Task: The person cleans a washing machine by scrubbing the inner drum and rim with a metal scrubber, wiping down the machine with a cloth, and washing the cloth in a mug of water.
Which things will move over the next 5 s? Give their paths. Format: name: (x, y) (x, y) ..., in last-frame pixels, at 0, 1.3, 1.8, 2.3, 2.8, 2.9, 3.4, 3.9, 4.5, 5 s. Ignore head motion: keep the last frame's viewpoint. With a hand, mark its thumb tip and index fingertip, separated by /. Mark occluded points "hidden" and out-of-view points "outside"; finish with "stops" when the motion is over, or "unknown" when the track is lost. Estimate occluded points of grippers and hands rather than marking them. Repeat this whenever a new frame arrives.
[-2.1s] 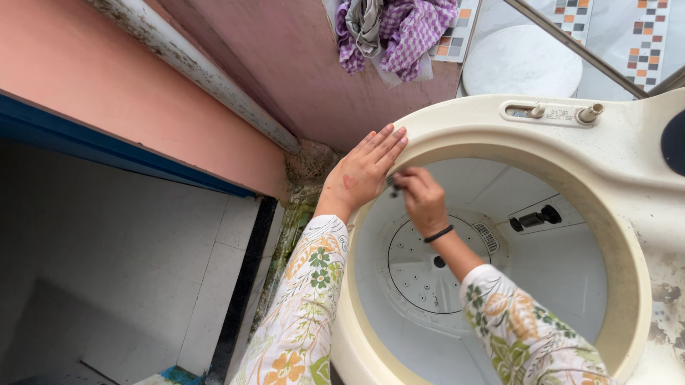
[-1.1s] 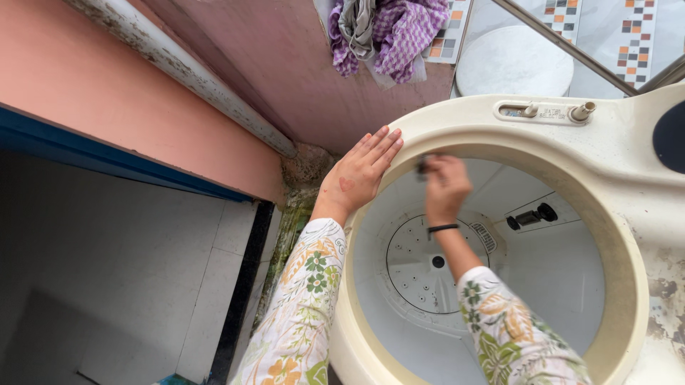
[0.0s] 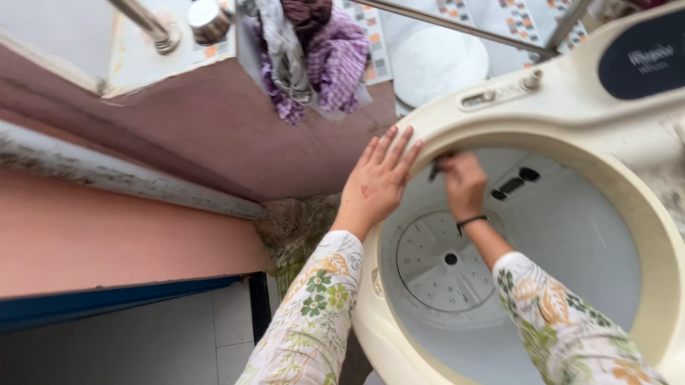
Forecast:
metal scrubber: (438, 167) (435, 169) (412, 179) (427, 166) (415, 170) (450, 153) (430, 164) (486, 153) (516, 158) (460, 156)
right hand: (443, 165)/(441, 161) (436, 169)/(433, 165) (424, 176)/(418, 173) (431, 169)/(430, 163) (428, 170)/(425, 167) (446, 159)/(444, 155) (448, 162)/(444, 159) (480, 147)/(480, 150) (513, 150)/(512, 151) (481, 155)/(480, 153)

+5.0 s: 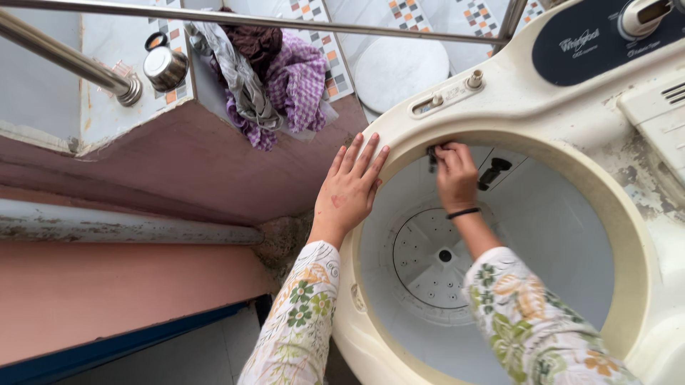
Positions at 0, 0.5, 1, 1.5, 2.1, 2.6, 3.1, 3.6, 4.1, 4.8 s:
metal scrubber: (432, 156) (483, 147) (380, 298) (587, 281) outside outside outside outside stops
left hand: (379, 180)/(388, 146) (378, 177)/(386, 142) (381, 166)/(393, 137) (397, 187)/(390, 149) outside outside outside outside outside outside
right hand: (454, 151)/(451, 150) (483, 142)/(482, 144) (377, 286)/(378, 280) (588, 256)/(570, 242) outside outside outside outside unknown

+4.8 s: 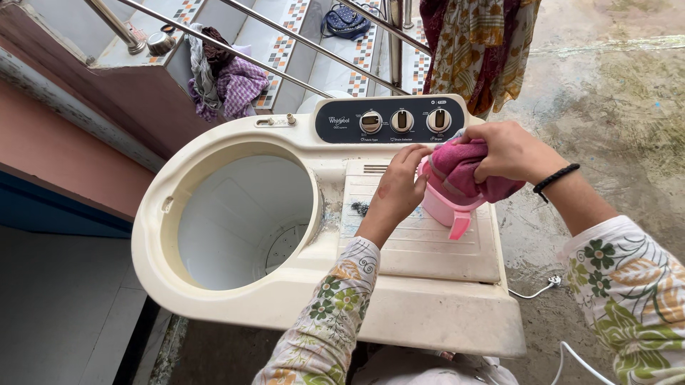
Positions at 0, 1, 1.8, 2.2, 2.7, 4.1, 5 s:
pink multicoloured cloth: (471, 171) (457, 182) (459, 188) (460, 186) (454, 186) (463, 183) (452, 158)
left hand: (425, 174)/(430, 154) (434, 184)/(437, 183) (453, 191)/(453, 182) (449, 191)/(445, 188) (447, 179)/(449, 180) (454, 206)/(466, 176) (450, 175)/(441, 133)
right hand: (477, 176)/(458, 142) (464, 170)/(458, 163) (470, 185)/(469, 173) (477, 176)/(471, 173) (463, 173)/(460, 173) (493, 180)/(491, 173) (460, 141)/(462, 130)

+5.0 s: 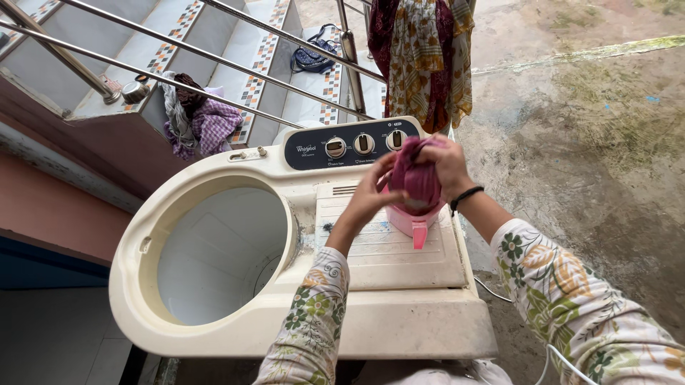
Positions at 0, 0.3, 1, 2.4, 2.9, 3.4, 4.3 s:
pink multicoloured cloth: (415, 173) (424, 148) (445, 160) (415, 167) (411, 153) (443, 144) (542, 91)
left hand: (408, 188)/(397, 152) (435, 189)/(395, 135) (428, 153)/(431, 113) (407, 185)/(399, 162) (409, 178)/(400, 145) (432, 127)/(443, 119) (501, 76)/(511, 85)
right hand: (416, 156)/(417, 147) (443, 122)/(430, 111) (448, 164)/(428, 156) (413, 172)/(426, 165) (418, 151)/(418, 132) (448, 182)/(446, 145) (578, 96)/(581, 87)

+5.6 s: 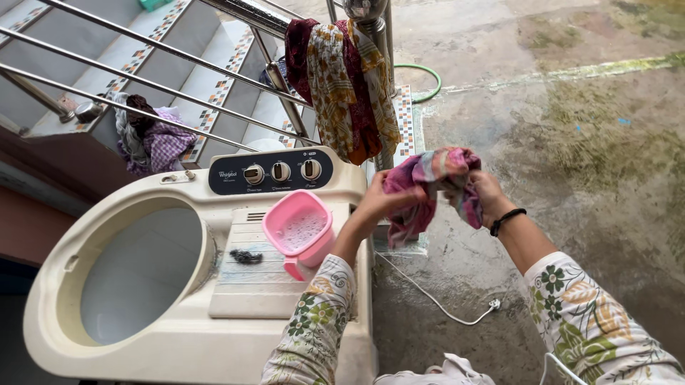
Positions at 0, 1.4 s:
pink multicoloured cloth: (430, 187) (470, 177)
left hand: (416, 196)/(394, 178) (411, 140)/(406, 144)
right hand: (463, 174)/(449, 176) (510, 133)/(515, 149)

